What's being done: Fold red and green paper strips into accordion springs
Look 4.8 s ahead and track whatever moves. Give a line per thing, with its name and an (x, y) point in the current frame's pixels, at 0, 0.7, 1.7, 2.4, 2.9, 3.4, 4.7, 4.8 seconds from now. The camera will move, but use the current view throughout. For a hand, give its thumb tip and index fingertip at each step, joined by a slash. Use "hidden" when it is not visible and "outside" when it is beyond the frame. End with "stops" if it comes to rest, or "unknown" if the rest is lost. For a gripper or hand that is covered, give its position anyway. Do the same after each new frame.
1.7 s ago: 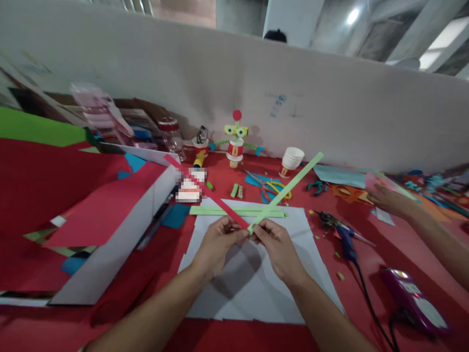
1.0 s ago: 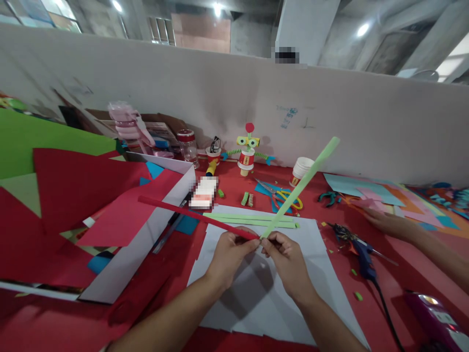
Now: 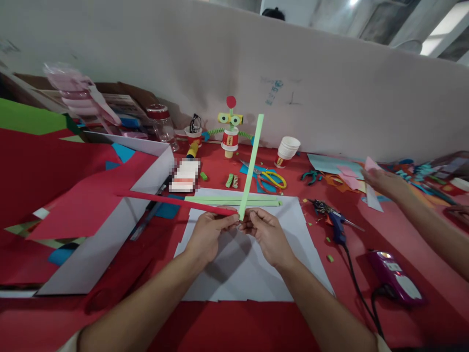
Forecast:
left hand: (241, 216)/(238, 213) (240, 219)/(239, 214) (244, 219)/(239, 218) (241, 215)/(237, 211) (242, 213)/(238, 217) (241, 213)/(239, 217) (241, 219)/(236, 225) (239, 218)/(235, 225)
right hand: (249, 211)/(243, 214) (245, 217)/(246, 220) (243, 218)/(245, 220) (242, 218)/(237, 216) (244, 216)/(242, 220) (244, 216)/(242, 218) (240, 220)/(239, 220) (239, 220)/(238, 221)

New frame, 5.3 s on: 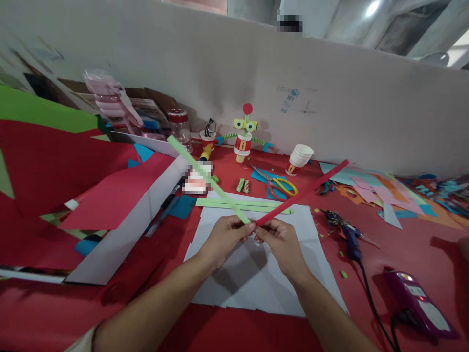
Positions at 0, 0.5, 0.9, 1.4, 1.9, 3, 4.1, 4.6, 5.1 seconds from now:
left hand: (258, 225)/(258, 228) (255, 226)/(255, 230) (255, 223)/(249, 228) (256, 222)/(254, 229) (256, 221)/(252, 234) (256, 226)/(253, 230) (255, 221)/(256, 222) (255, 224)/(255, 220) (255, 221)/(252, 221)
right hand: (254, 227)/(252, 225) (256, 224)/(254, 230) (244, 236)/(246, 225) (253, 227)/(252, 225) (257, 224)/(253, 225) (255, 223)/(253, 225) (254, 222)/(249, 227) (257, 220)/(253, 231) (259, 219)/(258, 228)

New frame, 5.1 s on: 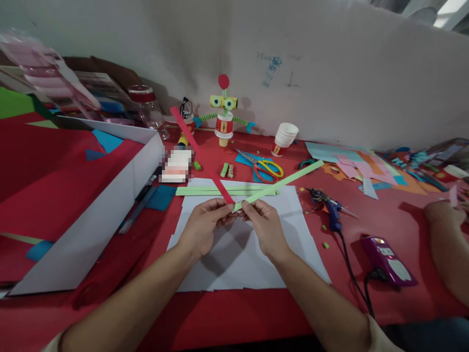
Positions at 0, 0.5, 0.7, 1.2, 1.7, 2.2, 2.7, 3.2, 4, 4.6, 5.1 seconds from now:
left hand: (237, 205)/(235, 205) (235, 207)/(229, 209) (235, 205)/(230, 209) (238, 211)/(236, 211) (236, 206)/(233, 207) (235, 205)/(234, 207) (236, 210)/(231, 196) (238, 212)/(235, 208) (236, 209)/(240, 211) (236, 211)/(238, 215) (237, 209)/(240, 211)
right hand: (242, 202)/(241, 212) (241, 203)/(241, 213) (241, 202)/(241, 212) (245, 200)/(242, 213) (234, 213)/(234, 207) (239, 207)/(239, 209) (239, 209)/(236, 212) (235, 211)/(237, 210) (240, 207)/(242, 208) stops

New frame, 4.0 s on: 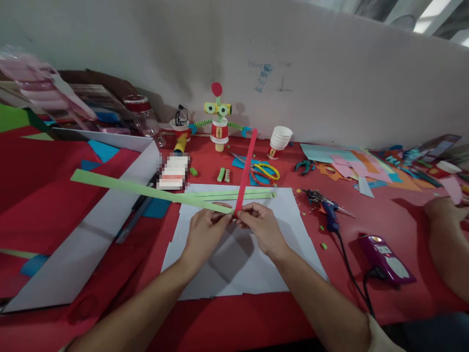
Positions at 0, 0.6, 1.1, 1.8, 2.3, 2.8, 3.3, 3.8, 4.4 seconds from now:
right hand: (237, 212)/(239, 212) (238, 212)/(241, 214) (237, 212)/(241, 213) (235, 211)/(241, 214) (231, 217)/(235, 216) (232, 217)/(230, 214) (235, 209)/(233, 216) (236, 208)/(239, 218) (234, 213)/(235, 218)

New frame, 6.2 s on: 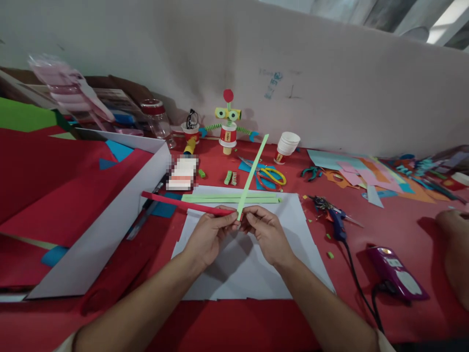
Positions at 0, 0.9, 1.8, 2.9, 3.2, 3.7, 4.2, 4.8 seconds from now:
right hand: (247, 214)/(241, 214) (247, 215)/(241, 213) (242, 218)/(243, 224) (243, 218)/(244, 219) (242, 217)/(243, 220) (241, 217)/(243, 219) (240, 222)/(235, 213) (245, 211)/(243, 217)

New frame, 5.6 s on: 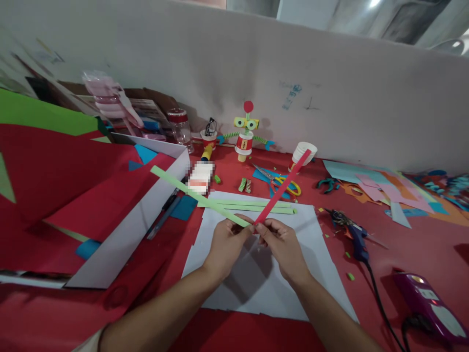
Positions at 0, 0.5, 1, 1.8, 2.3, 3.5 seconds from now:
right hand: (258, 224)/(257, 231) (259, 228)/(259, 233) (258, 228)/(256, 221) (260, 224)/(262, 225) (259, 227)/(259, 227) (257, 232)/(253, 231)

